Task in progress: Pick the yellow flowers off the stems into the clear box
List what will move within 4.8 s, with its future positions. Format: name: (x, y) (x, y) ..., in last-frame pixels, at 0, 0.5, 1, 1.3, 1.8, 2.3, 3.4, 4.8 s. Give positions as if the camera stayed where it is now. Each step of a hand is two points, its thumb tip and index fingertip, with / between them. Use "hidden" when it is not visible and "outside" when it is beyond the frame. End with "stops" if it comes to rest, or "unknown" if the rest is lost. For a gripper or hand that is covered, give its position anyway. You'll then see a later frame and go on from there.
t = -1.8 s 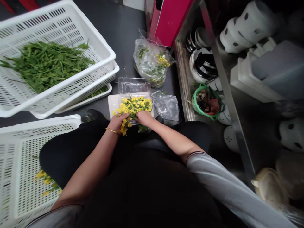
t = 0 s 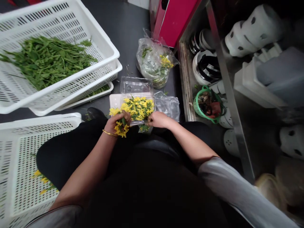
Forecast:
bunch of yellow flowers: (121, 124) (121, 122) (133, 135) (132, 137) (127, 128) (127, 126) (132, 124) (101, 108)
left hand: (125, 115)/(126, 119) (129, 113)/(128, 116) (143, 129)/(141, 129) (140, 128)/(139, 129) (131, 120)/(132, 121) (133, 117)/(132, 119) (145, 123)/(146, 112) (108, 103)/(105, 103)
right hand: (146, 125)/(149, 124) (141, 108)/(141, 109) (144, 129)/(144, 129) (147, 129)/(146, 130) (145, 110)/(144, 109) (142, 110)/(142, 109) (141, 117)/(143, 116) unknown

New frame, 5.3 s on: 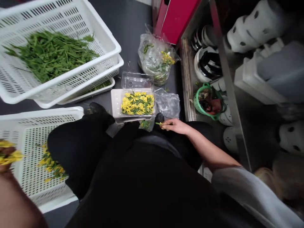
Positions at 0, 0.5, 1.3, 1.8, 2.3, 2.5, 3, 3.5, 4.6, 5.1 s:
bunch of yellow flowers: hidden hidden (125, 116) hidden hidden hidden (143, 133) (142, 134) hidden hidden
right hand: (162, 127)/(160, 128) (151, 133)/(144, 130) (149, 129)/(150, 130) unknown

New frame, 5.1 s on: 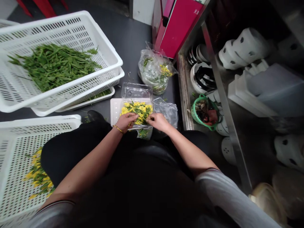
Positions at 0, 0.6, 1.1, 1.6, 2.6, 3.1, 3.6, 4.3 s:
bunch of yellow flowers: hidden (129, 126) (131, 117) (135, 119) (131, 119) (132, 129) (129, 126) (130, 124)
left hand: (140, 116)/(136, 117) (136, 120)/(134, 123) (141, 118)/(138, 118) (146, 122)/(144, 122) (141, 118)/(138, 118) (142, 125)/(135, 127) (136, 126)/(133, 128) (138, 117)/(138, 121)
right hand: (148, 120)/(147, 122) (147, 121)/(150, 123) (146, 115)/(148, 116) (145, 115)/(145, 118) (145, 120)/(147, 119) (139, 133)/(141, 133) (146, 143)/(146, 141) (147, 117)/(148, 118)

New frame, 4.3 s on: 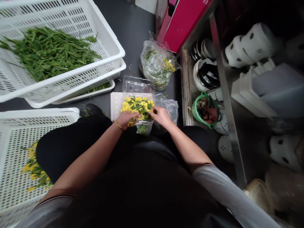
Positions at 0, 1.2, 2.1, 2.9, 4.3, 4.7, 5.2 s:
bunch of yellow flowers: (133, 119) (123, 116) (133, 123) (131, 120) (131, 121) (133, 121) (134, 124)
left hand: (140, 112)/(140, 116) (130, 106)/(130, 107) (145, 119)/(140, 121) (133, 116)/(138, 116) (141, 113)/(141, 115) (145, 118)/(142, 121) (146, 119)/(145, 121)
right hand: (150, 113)/(150, 113) (149, 113)/(149, 112) (144, 116)/(144, 117) (153, 117)/(153, 118) (144, 115)/(146, 117) (146, 122)/(147, 122) (146, 117)/(146, 119)

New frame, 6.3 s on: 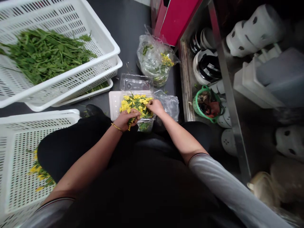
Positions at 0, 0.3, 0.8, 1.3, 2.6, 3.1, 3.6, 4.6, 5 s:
bunch of yellow flowers: (132, 120) (137, 121) (137, 128) (130, 117) (126, 121) (135, 123) (137, 127) (143, 133) (130, 122)
left hand: (140, 114)/(140, 115) (141, 112)/(141, 116) (146, 124)/(144, 126) (133, 111)/(135, 111) (131, 114)/(133, 114) (143, 114)/(143, 117) (144, 120)/(146, 118) (152, 128)/(150, 129) (137, 115)/(138, 115)
right hand: (146, 105)/(147, 106) (144, 119)/(141, 116) (144, 119)/(145, 122) (145, 106)/(144, 104) (146, 114)/(146, 109) (145, 117)/(144, 117) (146, 127)/(149, 129) (152, 127)/(152, 127) (155, 126)/(153, 125)

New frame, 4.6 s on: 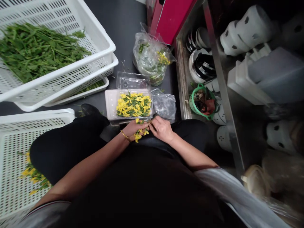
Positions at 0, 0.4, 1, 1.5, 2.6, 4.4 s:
bunch of yellow flowers: (141, 131) (128, 120) (132, 122) (135, 129) (122, 115) (124, 108)
left hand: (150, 126)/(147, 127) (134, 112)/(136, 113) (138, 112)/(139, 114) (144, 126)/(141, 125) (129, 106)/(130, 106) (128, 101)/(128, 103)
right hand: (149, 124)/(150, 125) (152, 124)/(150, 123) (143, 110)/(142, 108) (144, 121)/(145, 121) (145, 110)/(145, 110) (150, 131)/(149, 129)

